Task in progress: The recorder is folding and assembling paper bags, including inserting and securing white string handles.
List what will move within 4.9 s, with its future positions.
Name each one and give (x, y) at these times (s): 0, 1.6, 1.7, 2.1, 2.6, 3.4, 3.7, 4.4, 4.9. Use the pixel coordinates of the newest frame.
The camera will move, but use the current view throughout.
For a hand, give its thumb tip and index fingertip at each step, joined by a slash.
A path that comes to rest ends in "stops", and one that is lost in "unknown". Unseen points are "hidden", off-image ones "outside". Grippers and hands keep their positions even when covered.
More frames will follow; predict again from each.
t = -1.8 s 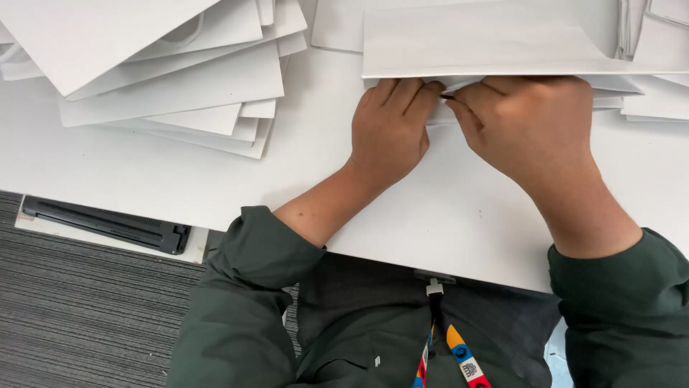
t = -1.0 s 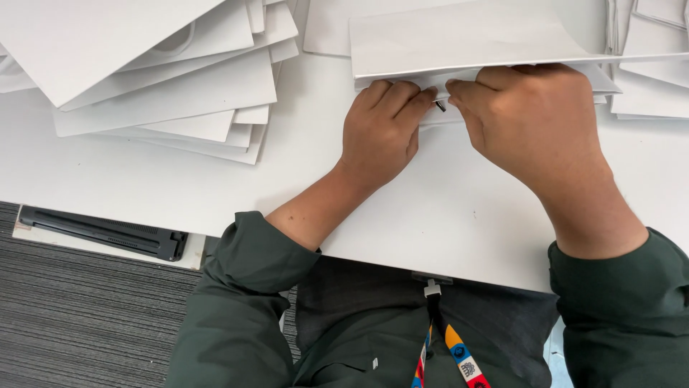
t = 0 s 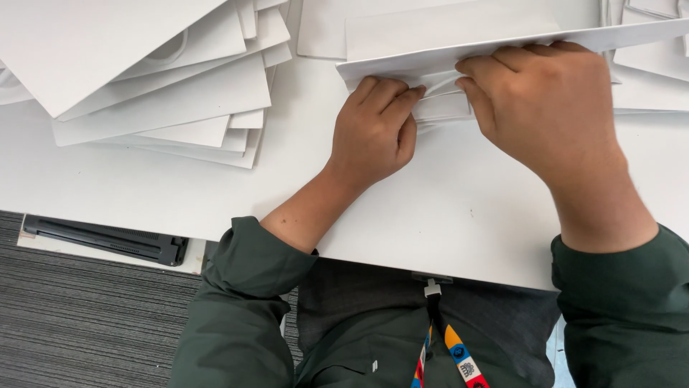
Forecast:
white paper bag with logo: (474, 48) (504, 88) (511, 27) outside outside outside outside outside outside
white paper bag with logo: (323, 28) (323, 28) (323, 28) (323, 28) (323, 28) (323, 28) (323, 28) outside (550, 17)
left hand: (404, 108)/(421, 90) (391, 115)/(382, 56) (398, 97)/(397, 69) (368, 68)/(362, 50) outside (314, 7)/outside outside outside (418, 30)/outside

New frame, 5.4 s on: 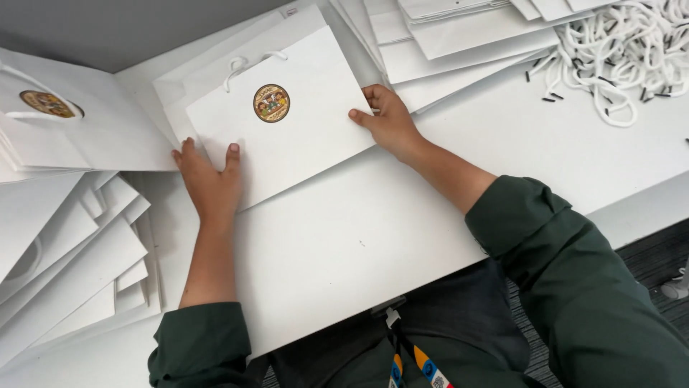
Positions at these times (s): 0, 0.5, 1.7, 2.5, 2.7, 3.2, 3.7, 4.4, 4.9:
white paper bag with logo: (282, 119) (233, 141) (204, 147) (160, 194) (181, 191) (208, 172) (254, 174) (238, 153) (180, 173)
left hand: (234, 148)/(189, 141) (195, 160)/(158, 167) (224, 170)/(167, 154) (285, 189)/(213, 165) (307, 182)/(252, 146) (278, 200)/(278, 205) (315, 194)/(300, 170) (256, 194)/(102, 150) (236, 174)/(224, 159)
right hand: (351, 113)/(357, 96) (352, 98)/(354, 82) (357, 116)/(359, 85) (369, 116)/(383, 125) (359, 119)/(364, 117) (354, 115)/(352, 105) (357, 114)/(356, 104) (347, 101)/(352, 84) (355, 97)/(353, 60)

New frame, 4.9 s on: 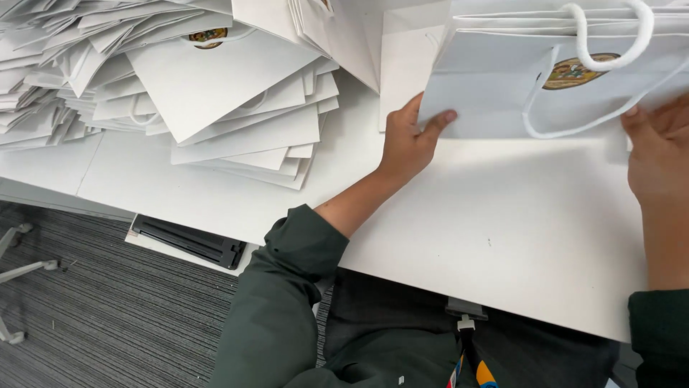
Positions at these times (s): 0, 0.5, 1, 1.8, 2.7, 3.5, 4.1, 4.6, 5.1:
white paper bag with logo: (560, 70) (353, 28) (347, 34) (372, 41) (347, 42) (380, 42) (374, 49) stops
white paper bag with logo: (407, 70) (407, 70) (407, 70) (507, 113) (503, 129) (580, 89) (554, 94) (545, 98) (552, 98)
left hand: (456, 114)/(450, 96) (355, 56)/(341, 48) (359, 63)/(340, 61) (379, 78)/(340, 54) (380, 87)/(380, 91) (416, 101)/(423, 87) (467, 109)/(441, 77) (460, 108)/(457, 86) (464, 112)/(435, 83)
right hand: (624, 107)/(659, 68) (554, 140)/(592, 88) (545, 143)/(566, 102) (539, 153)/(590, 118) (568, 154)/(612, 116) (633, 136)/(670, 115) (624, 148)/(642, 138) (648, 139)/(655, 122) (659, 135)/(675, 106)

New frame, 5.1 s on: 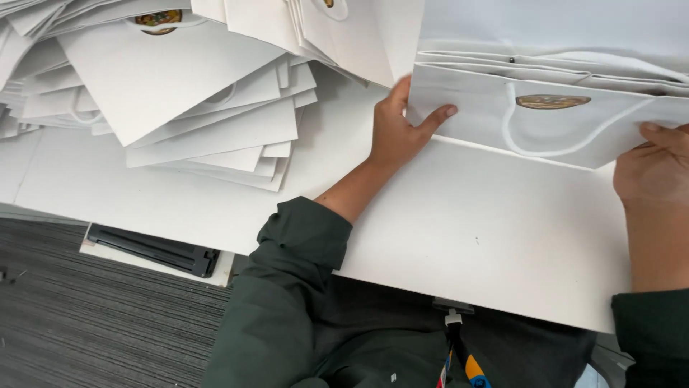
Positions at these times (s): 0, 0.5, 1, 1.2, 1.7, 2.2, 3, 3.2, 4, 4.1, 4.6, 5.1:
white paper bag with logo: (549, 97) (371, 42) (328, 23) (321, 11) (307, 12) outside (327, 12) (331, 9) outside outside outside outside
left hand: (451, 108)/(419, 75) (358, 75)/(343, 68) (340, 62)/(314, 65) (344, 60)/(316, 58) (381, 62)/(316, 56) (382, 58)/(329, 47) (395, 65)/(331, 56) (400, 68)/(335, 59) (414, 80)/(348, 57) (424, 84)/(359, 52) (392, 87)/(338, 47) (432, 110)/(396, 60)
right hand: (640, 129)/(658, 100) (518, 152)/(549, 98) (383, 130)/(386, 73) (356, 89)/(356, 49) (338, 73)/(340, 39) (348, 68)/(343, 55) (368, 69)/(369, 40) (378, 84)/(378, 44) (470, 181)/(472, 138) (471, 182)/(477, 137) (472, 188)/(478, 141) (472, 188)/(476, 140)

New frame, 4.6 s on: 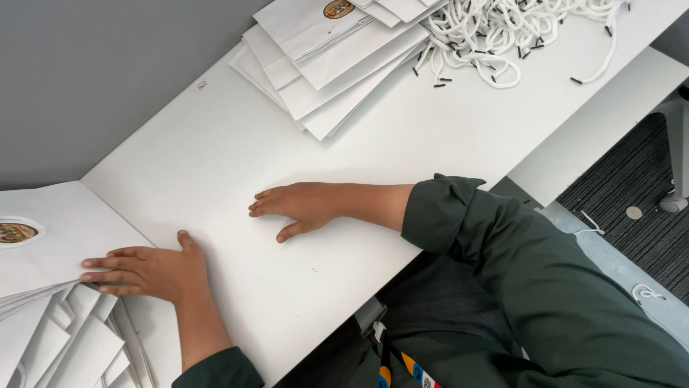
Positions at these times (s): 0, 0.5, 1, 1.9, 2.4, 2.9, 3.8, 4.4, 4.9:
white paper bag without handles: hidden hidden hidden outside outside (181, 166) (37, 376) (38, 387) (125, 320)
left hand: (181, 233)/(109, 256) (214, 223)/(151, 226) (263, 224)/(244, 197) (411, 88)/(383, 50) (389, 78)/(365, 55) (187, 177)/(214, 145) (165, 281)/(124, 274) (225, 278)/(192, 271) (218, 269)/(202, 271)
right hand: (281, 243)/(253, 214) (280, 243)/(251, 215) (276, 240)/(237, 208) (403, 11)/outside outside (390, 52)/(377, 56) (271, 191)/(256, 165) (272, 200)/(269, 171) (278, 199)/(280, 183)

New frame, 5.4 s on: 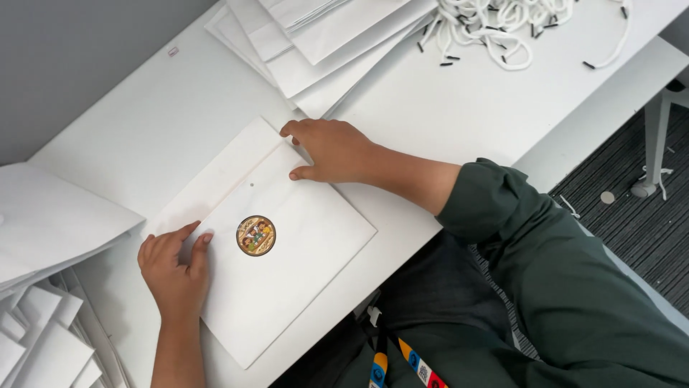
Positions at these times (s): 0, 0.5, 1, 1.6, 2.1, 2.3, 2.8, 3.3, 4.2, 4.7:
white string handle: hidden hidden hidden (504, 49) outside (462, 14) (187, 178) (217, 200) (212, 175) (219, 217)
left hand: (209, 234)/(198, 229) (208, 234)/(206, 235) (460, 104)/(444, 78) (492, 118)/(498, 44) (431, 10)/(433, 4) (306, 118)/(315, 118) (224, 237)/(191, 206) (196, 252)/(192, 244) (175, 251)/(164, 244) (154, 257)/(153, 253)
right hand: (294, 178)/(288, 133) (467, 36)/(469, 27) (509, 61)/(513, 61) (511, 42)/(511, 42) outside outside/(471, 0) (206, 179)/(165, 160) (234, 152)/(232, 151) unknown

